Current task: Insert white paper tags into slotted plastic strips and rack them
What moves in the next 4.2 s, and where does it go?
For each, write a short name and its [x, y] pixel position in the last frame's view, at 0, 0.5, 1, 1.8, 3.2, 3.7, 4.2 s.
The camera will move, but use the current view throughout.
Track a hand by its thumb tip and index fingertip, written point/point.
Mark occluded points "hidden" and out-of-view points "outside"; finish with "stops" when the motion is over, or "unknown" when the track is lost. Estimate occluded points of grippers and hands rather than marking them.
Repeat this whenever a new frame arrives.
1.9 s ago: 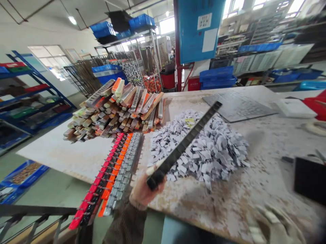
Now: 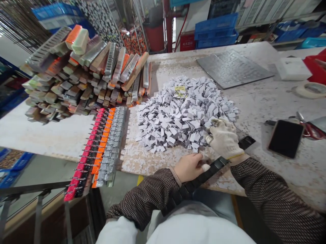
black slotted strip: [208, 174] [206, 175] [212, 164] [216, 165] [214, 166] [209, 176] [216, 168]
white paper tag: hidden [222, 157] [252, 145] [250, 141] [251, 144] hidden hidden
white paper tag: hidden hidden hidden hidden hidden [244, 158] [247, 147]
left hand: [206, 168]/[202, 166] [227, 159]/[216, 160] [220, 172]/[223, 160] [217, 173]/[221, 164] [222, 167]/[222, 159] [248, 161]/[236, 161] [225, 173]/[228, 159]
right hand: [206, 133]/[207, 133] [226, 157]/[223, 156] [257, 148]/[255, 147] [257, 137]/[258, 140] [232, 130]/[238, 131] [248, 155]/[244, 154] [253, 148]/[251, 150]

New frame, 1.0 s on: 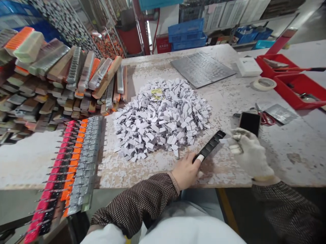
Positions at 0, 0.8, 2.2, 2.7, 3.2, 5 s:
black slotted strip: [193, 165] [197, 164] [193, 167] [189, 178] [197, 167] [201, 168]
white paper tag: hidden hidden hidden [216, 155] [220, 143] hidden
left hand: [201, 171]/[202, 159] [198, 173]/[201, 163] [201, 167]/[200, 158] [219, 157]/[211, 159] [206, 171]/[207, 157] [210, 174]/[208, 158]
right hand: [227, 143]/[226, 142] [227, 133]/[229, 135] [207, 128]/[212, 129] [218, 152]/[217, 151] [224, 144]/[224, 145] [199, 131]/[200, 126]

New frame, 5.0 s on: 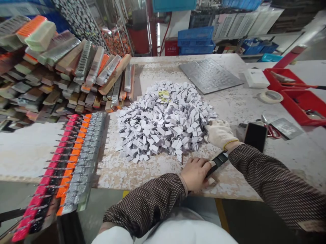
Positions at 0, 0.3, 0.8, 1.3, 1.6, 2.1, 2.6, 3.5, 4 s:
black slotted strip: [204, 174] [195, 182] [192, 187] [192, 187] [200, 176] [201, 176] [202, 178] [201, 178] [192, 181]
white paper tag: hidden hidden [212, 159] [219, 169] [229, 161] [224, 159] [224, 160] [224, 161] [221, 158]
left hand: [213, 181]/[212, 165] [207, 162]/[205, 160] [221, 160]/[219, 159] [226, 171]/[215, 169] [212, 178]/[211, 165] [210, 183]/[208, 169] [209, 183]/[209, 169] [210, 183]/[208, 171] [215, 142]/[217, 143]
right hand: [204, 136]/[204, 131] [207, 137]/[207, 135] [217, 159]/[213, 156] [224, 171]/[219, 169] [230, 161]/[231, 163] [225, 158]/[225, 160] unknown

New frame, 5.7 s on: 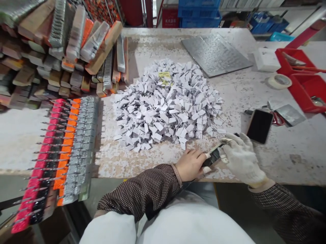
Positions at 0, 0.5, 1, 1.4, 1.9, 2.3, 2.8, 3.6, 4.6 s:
black slotted strip: [201, 167] [201, 170] [201, 172] [201, 172] [201, 164] [202, 166] [203, 165] [208, 170] [208, 170]
white paper tag: [222, 151] [225, 149] [227, 147] stops
white paper tag: hidden hidden hidden [223, 164] [220, 153] [220, 153] [217, 154] [221, 150] [221, 150]
left hand: [210, 170]/[207, 158] [215, 150]/[213, 145] [212, 137]/[213, 138] [227, 167]/[212, 163] [205, 168]/[203, 159] [206, 169]/[204, 159] [205, 168]/[203, 160] [209, 135]/[205, 136] [197, 141]/[197, 133]
right hand: [221, 147]/[221, 149] [231, 150]/[235, 150] [238, 164]/[242, 166] [227, 166]/[225, 164] [224, 153]/[226, 155] [222, 152]/[223, 153] [217, 150]/[218, 151] [244, 165]/[245, 165] [238, 164]/[239, 165]

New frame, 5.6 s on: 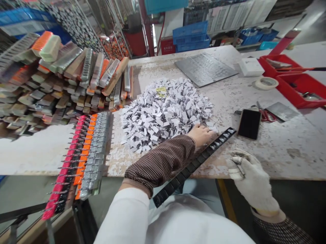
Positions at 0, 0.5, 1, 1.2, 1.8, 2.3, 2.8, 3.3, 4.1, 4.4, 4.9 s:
white paper tag: hidden [211, 147] [207, 160] [213, 154] [212, 153] [212, 154] [213, 155] [212, 154] stops
left hand: [204, 137]/[209, 137] [208, 149]/[209, 150] [202, 169]/[206, 171] [199, 172]/[201, 159] [201, 177]/[200, 165] stops
right hand: [229, 160]/[230, 161] [224, 160]/[222, 158] unknown

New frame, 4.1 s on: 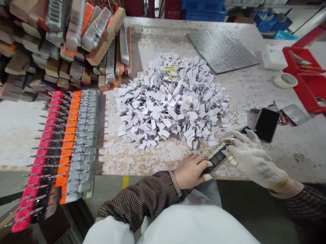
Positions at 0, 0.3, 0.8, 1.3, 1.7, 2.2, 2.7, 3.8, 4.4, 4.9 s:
black slotted strip: [211, 163] [211, 163] [211, 164] [211, 165] [211, 164] [212, 163] [213, 163] [217, 167] [215, 169] [212, 171]
white paper tag: hidden hidden hidden hidden hidden hidden hidden hidden [194, 138] [204, 148]
left hand: [213, 180]/[210, 166] [212, 180]/[210, 167] [213, 179]/[210, 167] [212, 178]/[210, 166] [211, 178]/[209, 166] [210, 176]/[208, 167] [211, 165]/[208, 156] [194, 132]/[196, 129] [196, 135]/[189, 137] [207, 154]/[196, 148]
right hand: [230, 150]/[225, 151] [230, 150]/[224, 150] [226, 150]/[220, 148] [225, 151]/[220, 149] [224, 150]/[227, 152] [222, 148]/[223, 151] [237, 150]/[238, 147] [229, 154]/[230, 154] [219, 147]/[219, 145] [212, 144]/[211, 146]

